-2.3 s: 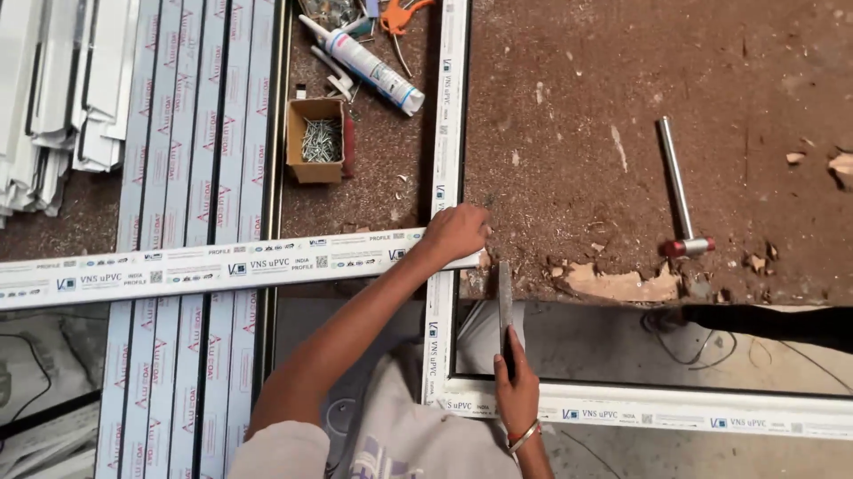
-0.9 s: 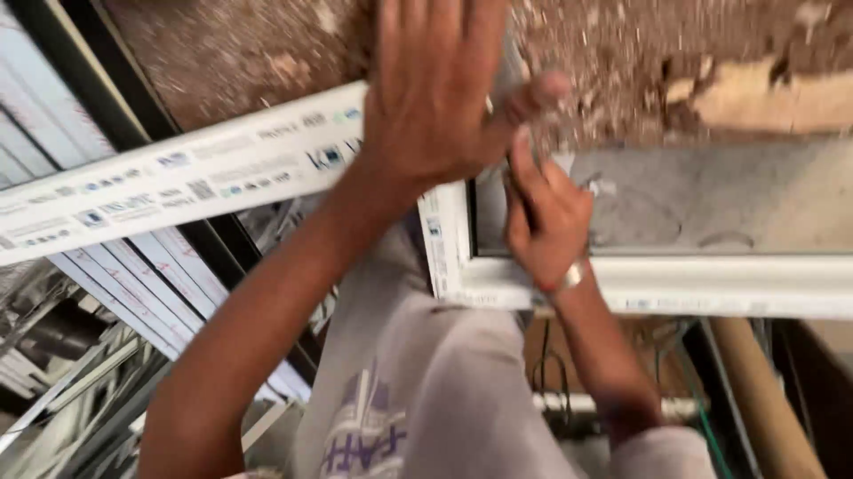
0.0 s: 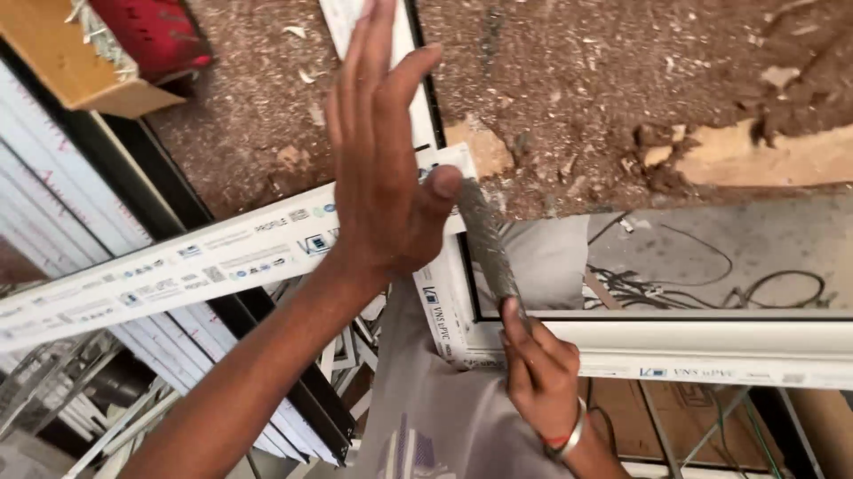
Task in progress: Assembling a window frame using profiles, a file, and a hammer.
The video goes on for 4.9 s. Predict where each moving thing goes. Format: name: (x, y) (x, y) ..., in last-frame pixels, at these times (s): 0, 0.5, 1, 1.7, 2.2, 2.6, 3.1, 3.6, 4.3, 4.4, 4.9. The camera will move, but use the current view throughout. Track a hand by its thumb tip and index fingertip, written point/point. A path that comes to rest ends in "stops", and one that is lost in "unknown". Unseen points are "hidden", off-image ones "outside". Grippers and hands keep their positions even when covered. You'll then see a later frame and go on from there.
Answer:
flat metal file: (492, 259) (472, 134) (497, 195) (490, 237) (529, 263) (538, 110) (522, 122) stops
white uPVC profile with notched end: (173, 270) (162, 260) (140, 255) (163, 263) (150, 253) (136, 286) (81, 329) (23, 397) (136, 364) (99, 374) outside
left hand: (448, 177)/(424, 60) (446, 135)/(406, 33) (430, 85)/(430, 62) (432, 119)/(411, 73) (412, 118)/(414, 109) (406, 122)/(407, 107) (419, 115)/(415, 89) (431, 134)/(426, 95) (368, 165)/(379, 117) (359, 162)/(375, 117) (360, 206)/(371, 153)
right hand: (512, 321)/(497, 284) (505, 228)/(488, 188) (512, 278)/(506, 245) (518, 305)/(509, 267) (541, 342)/(542, 303) (529, 176)/(518, 117) (456, 159)/(463, 151) (448, 182)/(456, 176) (436, 182)/(427, 196) (442, 190)/(432, 201) (458, 219)/(467, 243)

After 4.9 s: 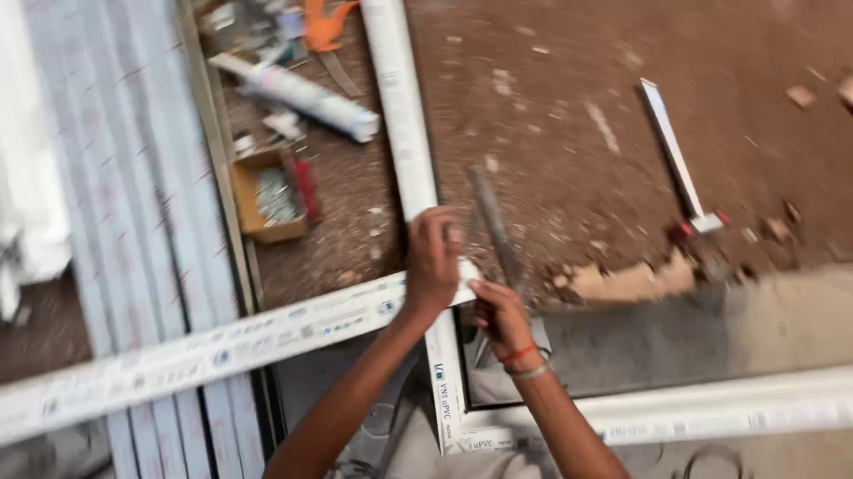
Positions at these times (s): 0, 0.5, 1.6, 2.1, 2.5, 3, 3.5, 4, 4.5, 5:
white uPVC profile with notched end: (180, 366) (281, 330) (197, 371) (169, 389) (186, 357) (124, 370) (164, 368) (238, 363) (291, 338) (268, 364)
left hand: (455, 229)/(451, 223) (433, 218)/(435, 209) (412, 218)/(423, 210) (405, 222)/(412, 215) (391, 241)/(401, 220) (380, 271)/(390, 243) (423, 272)/(430, 266) (426, 265)/(437, 263) (422, 281)/(431, 279) (394, 297)/(405, 290)
right hand: (476, 282)/(482, 294) (464, 270)/(462, 277) (465, 257)/(466, 254) (459, 238)/(460, 249) (464, 284)/(462, 275) (459, 302)/(464, 301) (477, 313)/(488, 309) (476, 315)/(481, 309) (461, 341)/(465, 333) (468, 340)/(475, 328)

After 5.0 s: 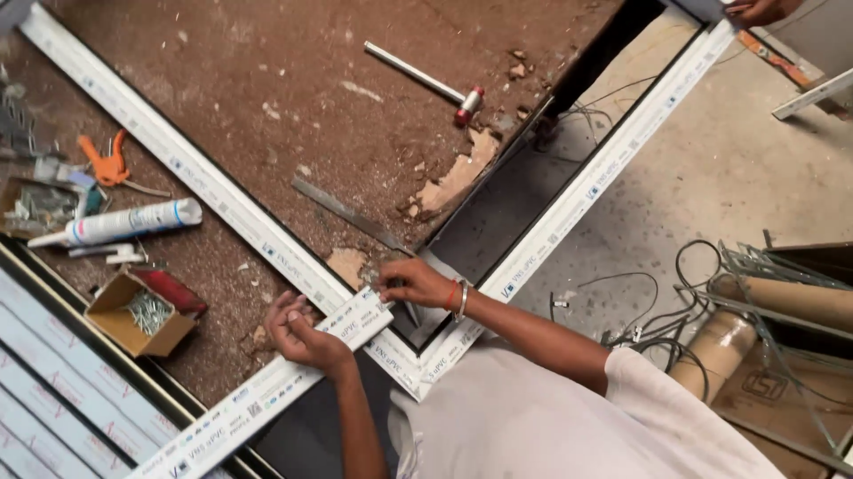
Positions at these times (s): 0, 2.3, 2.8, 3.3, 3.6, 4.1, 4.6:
white uPVC profile with notched end: (213, 436) hidden hidden outside (152, 383) (165, 357) outside
right hand: (382, 306)/(382, 294) (452, 301)/(457, 302) (450, 302)/(454, 302) (443, 286)/(447, 286) (455, 288)/(457, 285) (518, 242)/(517, 236) (690, 78)/(706, 68)

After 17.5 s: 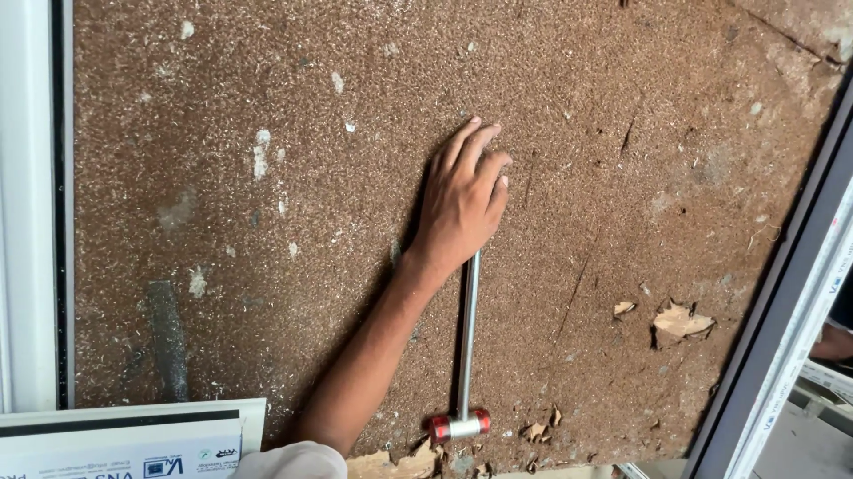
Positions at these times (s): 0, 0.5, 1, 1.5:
left hand: (502, 177)/(501, 161) (499, 181)/(498, 166) (485, 182)/(487, 166) (500, 168)/(495, 147)

